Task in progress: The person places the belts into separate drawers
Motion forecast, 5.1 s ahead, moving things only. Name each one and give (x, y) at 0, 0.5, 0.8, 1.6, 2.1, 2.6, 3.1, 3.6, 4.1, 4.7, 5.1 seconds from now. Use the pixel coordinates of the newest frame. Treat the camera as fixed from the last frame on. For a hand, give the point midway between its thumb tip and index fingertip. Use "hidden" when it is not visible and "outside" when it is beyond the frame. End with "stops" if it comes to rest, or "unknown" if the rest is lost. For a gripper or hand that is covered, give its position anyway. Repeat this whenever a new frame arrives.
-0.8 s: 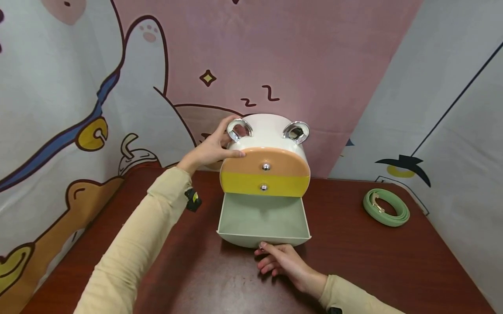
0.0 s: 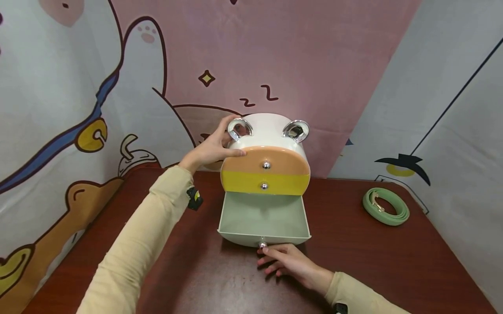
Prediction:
coiled green belt: (386, 207) (386, 207) (386, 207) (386, 207) (386, 207) (386, 207) (386, 207) (386, 207) (386, 207) (382, 207) (375, 208)
right hand: (266, 253) (287, 258) (300, 255) (334, 203) (362, 181) (378, 179) (388, 183) (396, 188) (403, 194) (401, 197) (392, 198)

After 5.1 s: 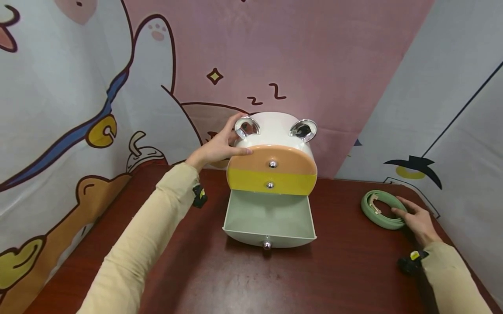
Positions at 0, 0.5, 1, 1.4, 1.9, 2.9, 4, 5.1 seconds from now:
coiled green belt: (384, 210) (381, 210) (374, 210) (373, 209) (369, 209) (360, 209) (348, 210) (337, 211)
right hand: (402, 201) (401, 204) (394, 200) (392, 199) (387, 198) (376, 197) (362, 196) (349, 195)

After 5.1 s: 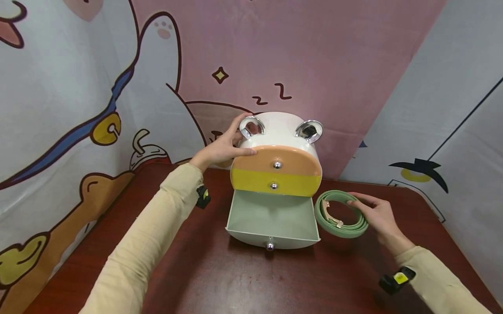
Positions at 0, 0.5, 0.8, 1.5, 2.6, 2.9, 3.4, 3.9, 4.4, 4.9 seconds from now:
coiled green belt: (342, 214) (339, 214) (329, 216) (315, 217) (289, 218) (282, 218) (276, 216) stops
right hand: (354, 197) (348, 197) (340, 198) (327, 198) (305, 201) (295, 200) (291, 200) (291, 206) (287, 213) (288, 222)

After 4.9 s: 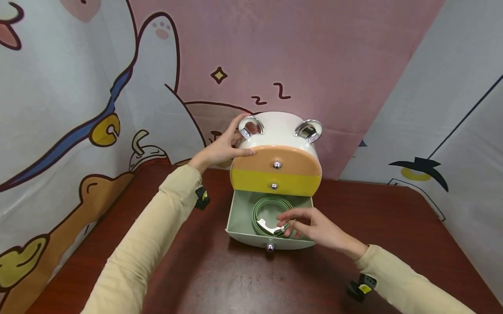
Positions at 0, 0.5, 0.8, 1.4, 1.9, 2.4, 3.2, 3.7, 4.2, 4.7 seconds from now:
pale green drawer: (272, 222) (272, 222) (272, 222) (272, 222) (272, 222) (273, 221) (274, 218) (274, 216) (275, 212) (273, 209)
right hand: (288, 222) (288, 239) (285, 247) (284, 257) (278, 256) (275, 245) (275, 242) (274, 237) (275, 229) (274, 223)

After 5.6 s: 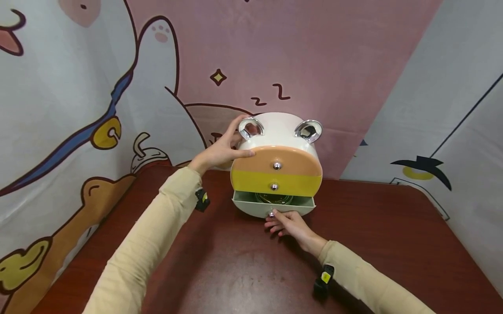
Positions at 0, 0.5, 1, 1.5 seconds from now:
right hand: (275, 216) (275, 210) (275, 204) (275, 204)

